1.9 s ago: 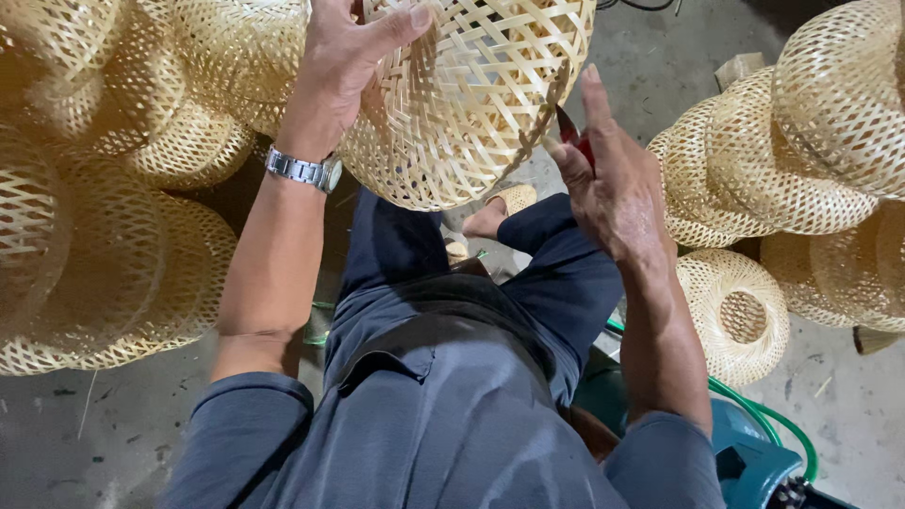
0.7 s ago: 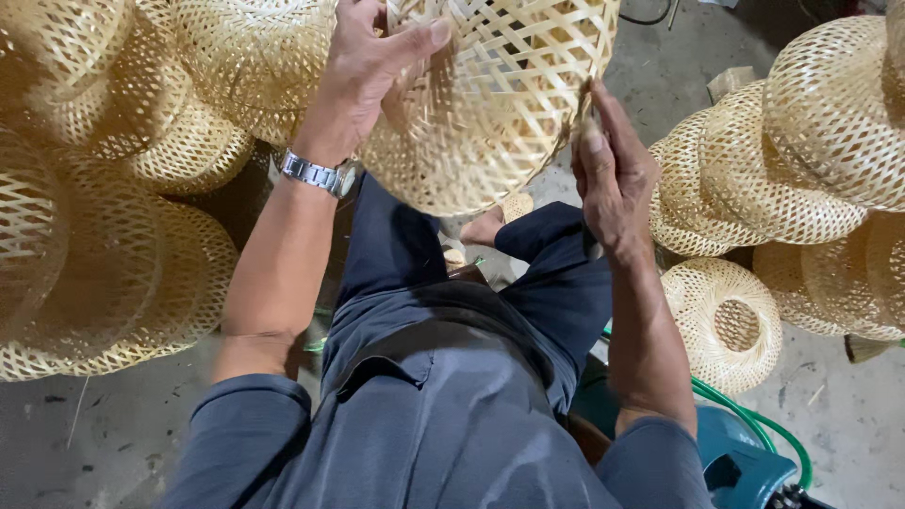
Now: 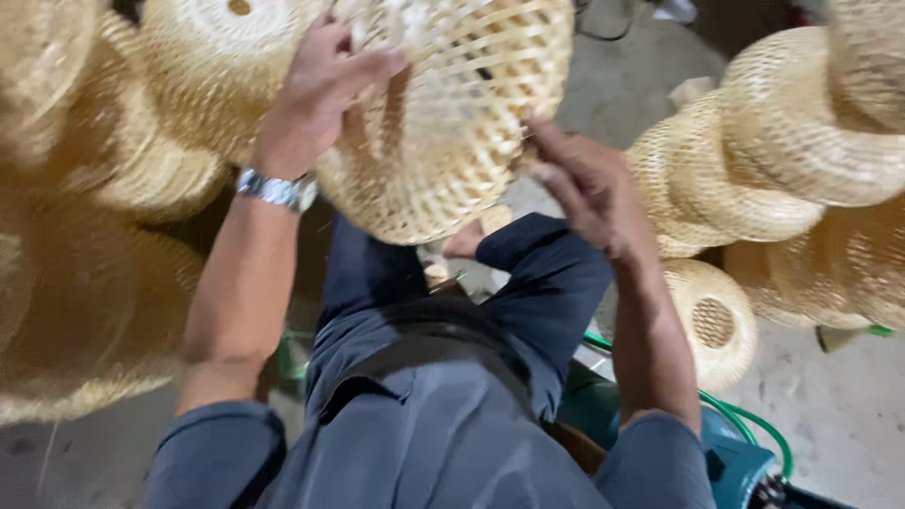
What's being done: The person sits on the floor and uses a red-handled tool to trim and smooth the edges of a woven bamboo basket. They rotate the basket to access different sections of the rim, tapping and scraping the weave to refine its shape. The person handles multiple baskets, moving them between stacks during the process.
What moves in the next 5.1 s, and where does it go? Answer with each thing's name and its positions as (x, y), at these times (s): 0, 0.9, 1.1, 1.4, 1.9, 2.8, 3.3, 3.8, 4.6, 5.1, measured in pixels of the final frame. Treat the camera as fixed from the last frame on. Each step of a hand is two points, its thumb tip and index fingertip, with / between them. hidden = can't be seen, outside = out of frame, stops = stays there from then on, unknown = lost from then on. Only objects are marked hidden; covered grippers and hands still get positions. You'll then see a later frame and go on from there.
round woven bamboo basket: (438, 92) (372, 101) (384, 120) (367, 134) (330, 129) (304, 139) (302, 133) (299, 134) (331, 35) (354, 87)
knife with red-taped dark handle: hidden (514, 217) (493, 226) (503, 257) (514, 262) (525, 274) (875, 383) outside (530, 213) (495, 238)
left hand: (398, 66)/(402, 47) (365, 133)/(348, 121) (358, 147)/(339, 132) (327, 205)/(287, 166) (349, 225)/(289, 209) (351, 231)/(285, 204) (348, 214)/(272, 175) (328, 218)/(269, 209) (384, 161)/(321, 127) (402, 167)/(339, 149)
right hand: (533, 167)/(531, 116) (492, 182)/(493, 153) (464, 203)/(478, 155) (469, 239)/(489, 172) (502, 231)/(500, 224) (522, 230)/(513, 239) outside/(742, 216) outside (534, 173)/(507, 177) (501, 184)/(492, 209)

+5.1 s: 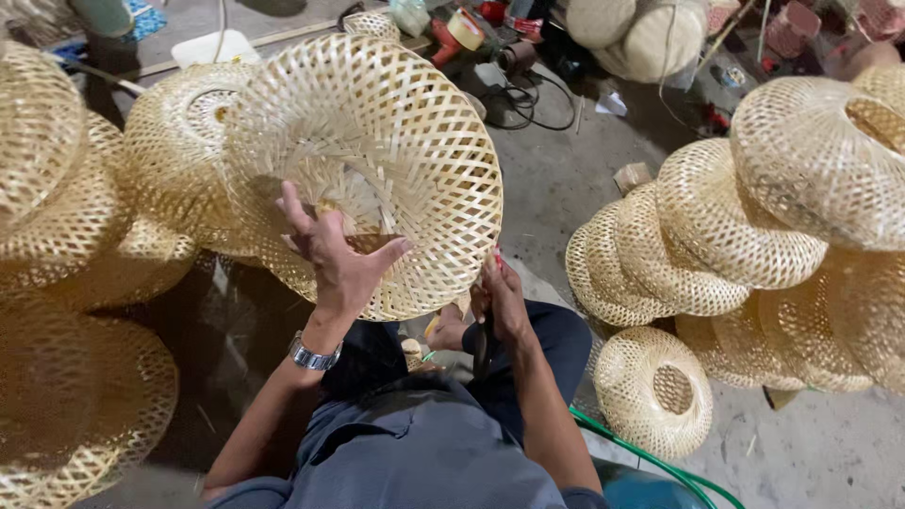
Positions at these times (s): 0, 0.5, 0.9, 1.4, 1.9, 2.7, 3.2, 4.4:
round woven bamboo basket: (363, 177) (321, 209) (317, 197) (387, 160) (373, 155) (339, 146) (331, 146) (389, 170)
knife with red-taped dark handle: (489, 304) (700, 263) outside (605, 274) (510, 270) (496, 262) (495, 267) (537, 238)
left hand: (406, 245)/(346, 228) (379, 274)/(315, 252) (380, 262)/(324, 251) (390, 176)/(343, 165) (395, 165)/(325, 109) (407, 200)/(336, 164) (407, 206)/(341, 184) (387, 180)/(332, 162)
right hand: (493, 256)/(485, 277) (740, 214)/(720, 222) outside (642, 228)/(601, 218) (502, 253)/(509, 230) (488, 217)/(532, 169) (482, 209)/(507, 173) (511, 226)/(505, 203)

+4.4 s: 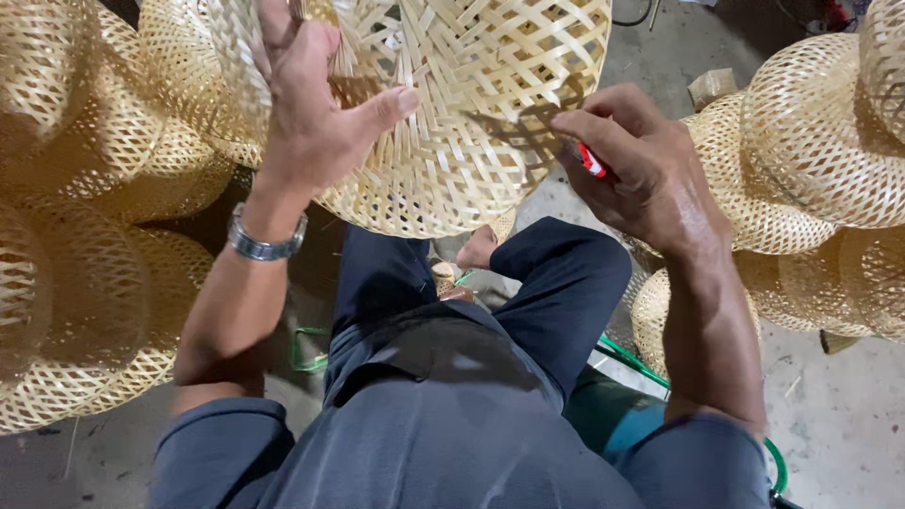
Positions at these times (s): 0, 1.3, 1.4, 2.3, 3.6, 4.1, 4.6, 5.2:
round woven bamboo basket: (417, 78) (414, 32) (415, 26) (364, 22) (428, 55) (438, 65) (447, 58) outside
knife with red-taped dark handle: (595, 167) (621, 162) (611, 166) (550, 190) (557, 183) (580, 191) (577, 197) (578, 188)
left hand: (415, 91)/(350, 69) (431, 86)/(364, 1) (436, 87)/outside (437, 95)/outside (402, 59)/(314, 2) (415, 46)/(361, 11) (406, 52)/outside (395, 44)/(382, 15)
right hand: (563, 152)/(559, 121) (606, 147)/(615, 96) (580, 138)/(606, 76) (544, 115)/(595, 34) (520, 155)/(543, 120) (530, 159)/(568, 125) (536, 159)/(563, 137) (559, 144)/(588, 95)

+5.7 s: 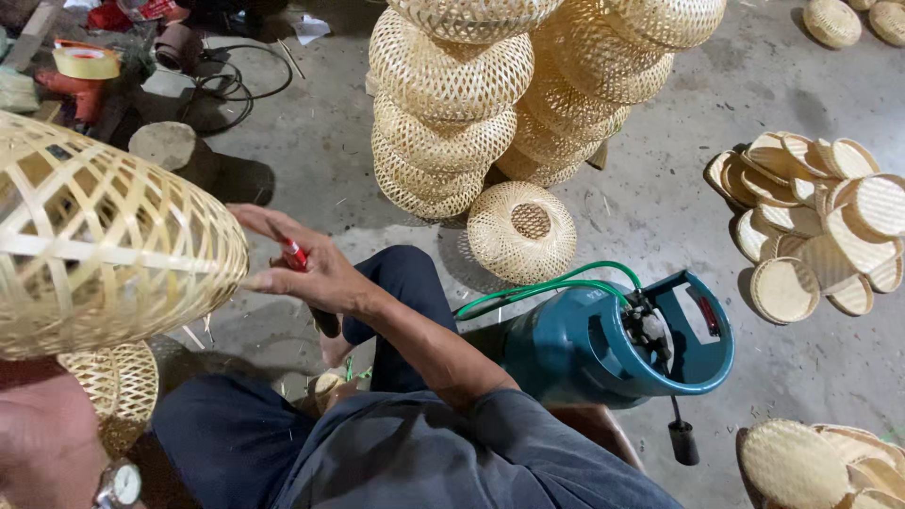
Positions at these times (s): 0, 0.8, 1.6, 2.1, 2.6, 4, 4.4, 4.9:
round woven bamboo basket: (92, 238) (84, 214) (1, 200) outside hidden (9, 259) (4, 235) (2, 237)
knife with red-taped dark handle: (307, 280) (326, 298) (369, 363) (384, 371) stops
left hand: outside/(7, 307) outside outside outside unknown
right hand: (259, 285)/(242, 213) (283, 284)/(276, 250) (328, 332)/(318, 348) (327, 345)/(334, 358) (333, 347)/(338, 357) (336, 339)/(335, 354) stops

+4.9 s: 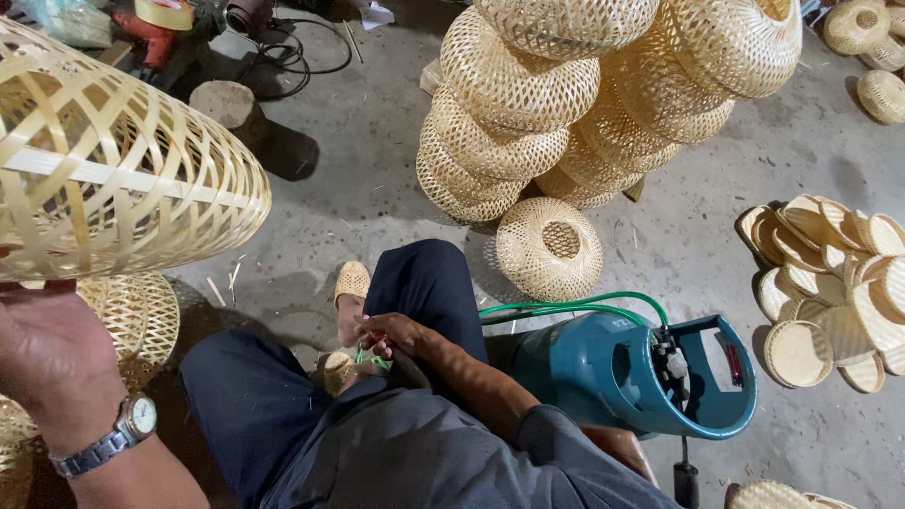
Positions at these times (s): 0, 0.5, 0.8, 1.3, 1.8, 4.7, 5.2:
round woven bamboo basket: (106, 163) (113, 149) (96, 136) (105, 131) (73, 153) hidden hidden
knife with red-taped dark handle: (396, 356) (396, 357) (394, 356) (399, 352) (402, 349) (333, 204) (330, 199)
left hand: outside/(5, 216) outside outside (9, 190)/outside outside unknown
right hand: (362, 320)/(358, 335) (360, 321)/(356, 337) (361, 323)/(356, 336) (364, 321)/(358, 333) (368, 317)/(361, 325) (290, 201)/(287, 176) (274, 187)/(278, 166)

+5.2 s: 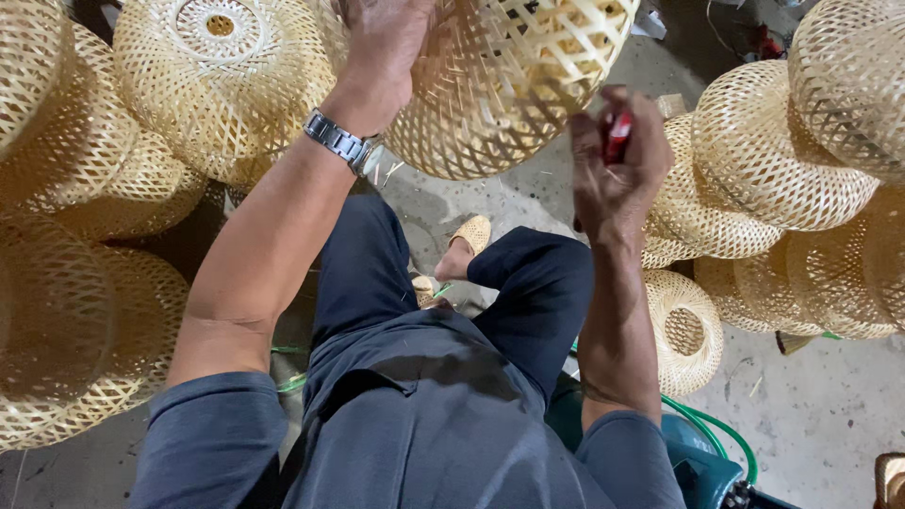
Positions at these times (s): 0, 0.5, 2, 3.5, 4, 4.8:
round woven bamboo basket: hidden (492, 56) hidden hidden hidden outside
knife with red-taped dark handle: (614, 147) (620, 148) (553, 214) (467, 312) (475, 311) (489, 323)
right hand: (575, 106)/(599, 90) (573, 108)/(605, 81) (570, 138)/(570, 105) (454, 256)/(445, 267) (460, 251)/(450, 266) (465, 256)/(449, 267)

